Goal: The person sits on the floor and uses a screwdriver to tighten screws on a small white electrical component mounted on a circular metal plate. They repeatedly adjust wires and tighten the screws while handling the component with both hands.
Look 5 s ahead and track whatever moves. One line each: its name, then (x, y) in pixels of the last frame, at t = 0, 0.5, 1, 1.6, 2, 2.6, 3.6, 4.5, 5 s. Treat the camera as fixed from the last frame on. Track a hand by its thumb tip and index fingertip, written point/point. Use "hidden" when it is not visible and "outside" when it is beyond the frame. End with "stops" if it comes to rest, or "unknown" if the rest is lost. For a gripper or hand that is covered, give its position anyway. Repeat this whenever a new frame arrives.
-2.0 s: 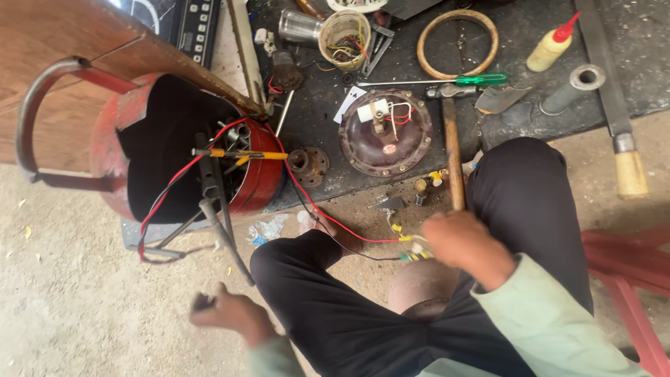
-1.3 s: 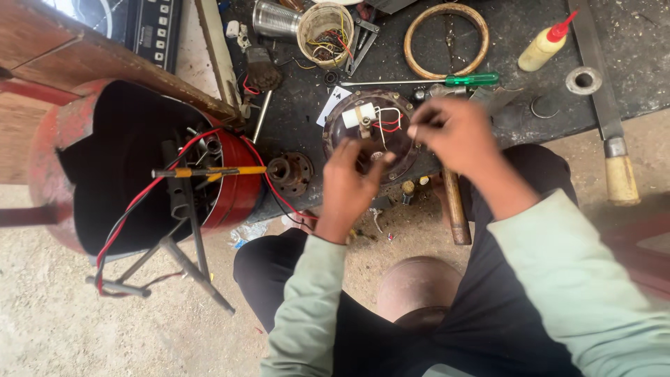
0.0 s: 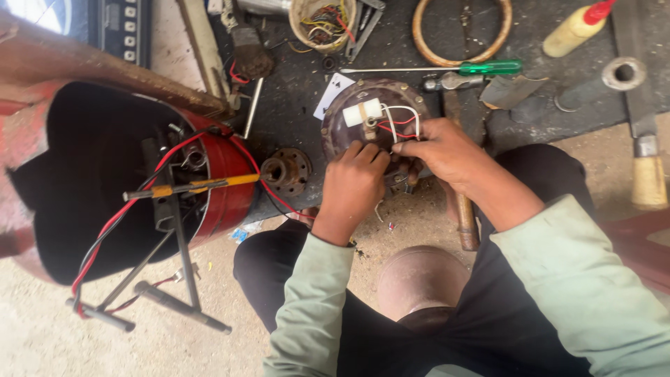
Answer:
round maroon fan motor with white capacitor and wires: (375, 128) (369, 143) (357, 141) (356, 136) (358, 136) (353, 132) (368, 128) stops
left hand: (378, 170)/(383, 162) (362, 159)/(356, 111) (342, 152)/(341, 116) (338, 150)/(335, 114) (342, 149)/(339, 113) (336, 145)/(332, 111) (349, 138)/(347, 104) (352, 140)/(352, 107) (354, 142)/(351, 106)
right hand: (396, 149)/(396, 150) (391, 141)/(386, 132) (372, 137)/(368, 133) (363, 136)/(360, 132) (365, 136)/(361, 132) (356, 133)/(352, 131) (369, 129)/(366, 118) (375, 131)/(369, 118) (379, 141)/(373, 116)

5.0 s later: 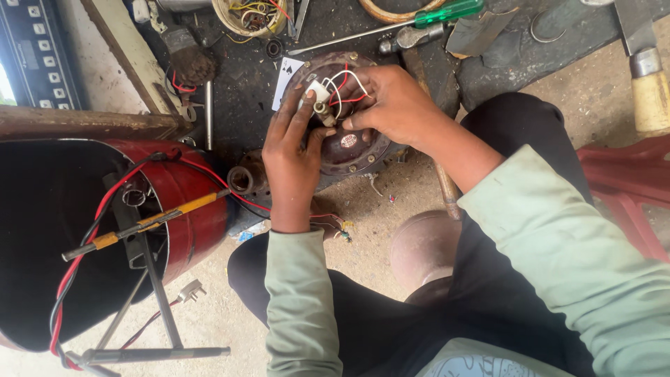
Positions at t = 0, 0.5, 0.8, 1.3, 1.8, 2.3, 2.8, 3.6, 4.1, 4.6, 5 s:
left hand: (322, 131)/(308, 93) (325, 130)/(311, 94) (326, 129)/(311, 95) (325, 131)/(309, 96) (326, 132)/(308, 95) (324, 129)/(308, 94) (324, 129)/(309, 94) (341, 123)/(312, 89) (346, 123)/(315, 87) stops
right hand: (349, 124)/(337, 98) (347, 119)/(343, 86) (344, 115)/(341, 82) (347, 121)/(345, 92) (345, 121)/(340, 93) (342, 120)/(341, 95) (344, 119)/(335, 86) (401, 45)/(410, 11) (404, 34)/(408, 8) outside outside

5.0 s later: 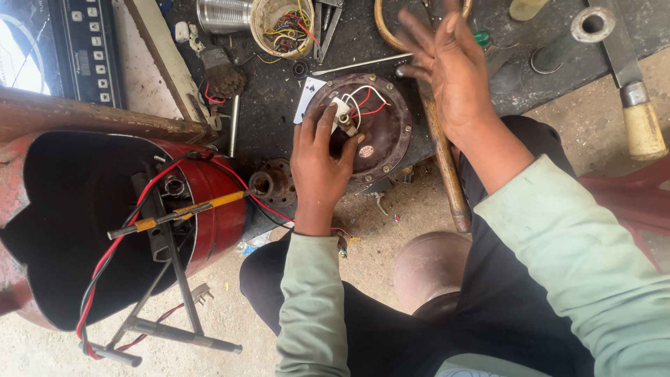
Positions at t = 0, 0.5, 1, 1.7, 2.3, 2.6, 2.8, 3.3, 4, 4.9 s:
right hand: (453, 25)/outside (411, 50)/(424, 15) (414, 60)/(434, 19) (397, 69)/(398, 58) (398, 69)/(398, 60) (396, 70)/(397, 60) (405, 57)/(403, 45) (499, 9)/outside unknown

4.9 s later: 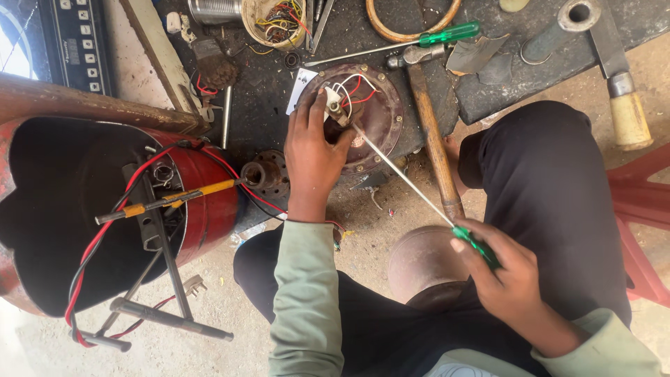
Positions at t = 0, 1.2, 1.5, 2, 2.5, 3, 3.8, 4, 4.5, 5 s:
right hand: (457, 245)/(460, 221) (454, 238)/(456, 215) (454, 237)/(457, 213) (455, 226)/(458, 209) (456, 222)/(459, 208) (452, 222)/(456, 210) (449, 230)/(453, 216) (447, 230)/(452, 217) (458, 219)/(465, 207) (453, 222)/(457, 208)

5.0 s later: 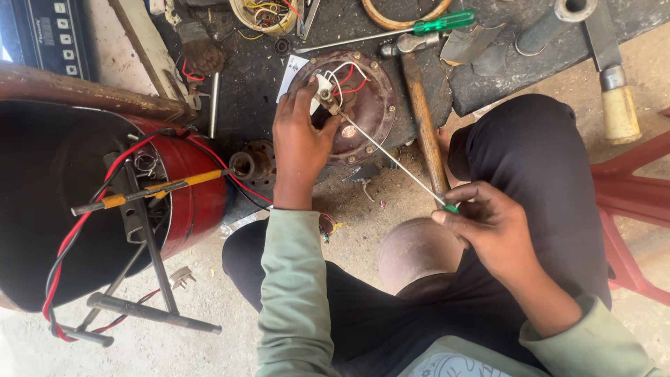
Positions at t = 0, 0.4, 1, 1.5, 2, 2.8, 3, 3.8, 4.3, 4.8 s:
long green-handled screwdriver: (415, 178) (414, 176) (414, 185) (466, 88) (381, 54) stops
left hand: (338, 117)/(314, 81) (337, 118)/(315, 86) (337, 118)/(315, 85) (353, 119)/(324, 69) (387, 115)/(369, 111) (351, 134)/(344, 128) (337, 130)/(315, 101) (333, 130)/(320, 91) stops
right hand: (442, 213)/(446, 199) (444, 208)/(449, 197) (456, 201)/(447, 211) (481, 124)/(483, 116) (402, 88)/(400, 74) (366, 117)/(374, 95) (365, 112)/(375, 90) (346, 123)/(365, 99) (342, 122)/(361, 103) (341, 117)/(361, 108)

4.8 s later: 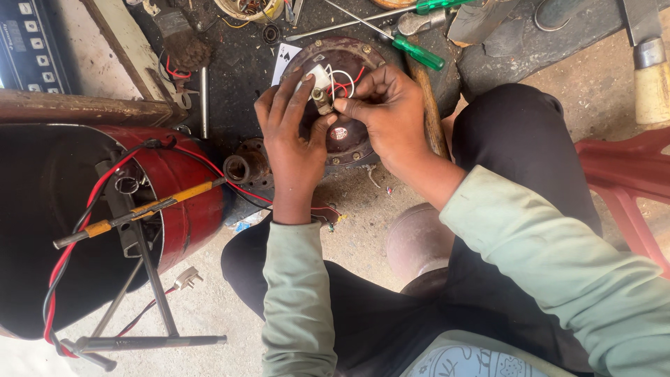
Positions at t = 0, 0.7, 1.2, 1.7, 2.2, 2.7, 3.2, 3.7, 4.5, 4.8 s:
round maroon fan motor with white capacitor and wires: (337, 99) (337, 95) (341, 87) stops
long green-handled screwdriver: (380, 31) (378, 37) (428, 111) (418, 187) (415, 178) (414, 177) (427, 173) (424, 172) (423, 175) (424, 180)
left hand: (334, 118)/(312, 78) (338, 110)/(311, 71) (346, 97)/(315, 60) (347, 97)/(315, 60) (348, 96)/(315, 62) (346, 97)/(316, 63) stops
right hand: (338, 101)/(359, 91) (402, 66)/(403, 32) (447, 150)/(441, 132) (449, 223)/(449, 195) (450, 219)/(443, 194) (451, 213)/(443, 196) (460, 203)/(459, 185) (469, 197)/(458, 191) (467, 200)/(455, 193) (458, 208)/(457, 192)

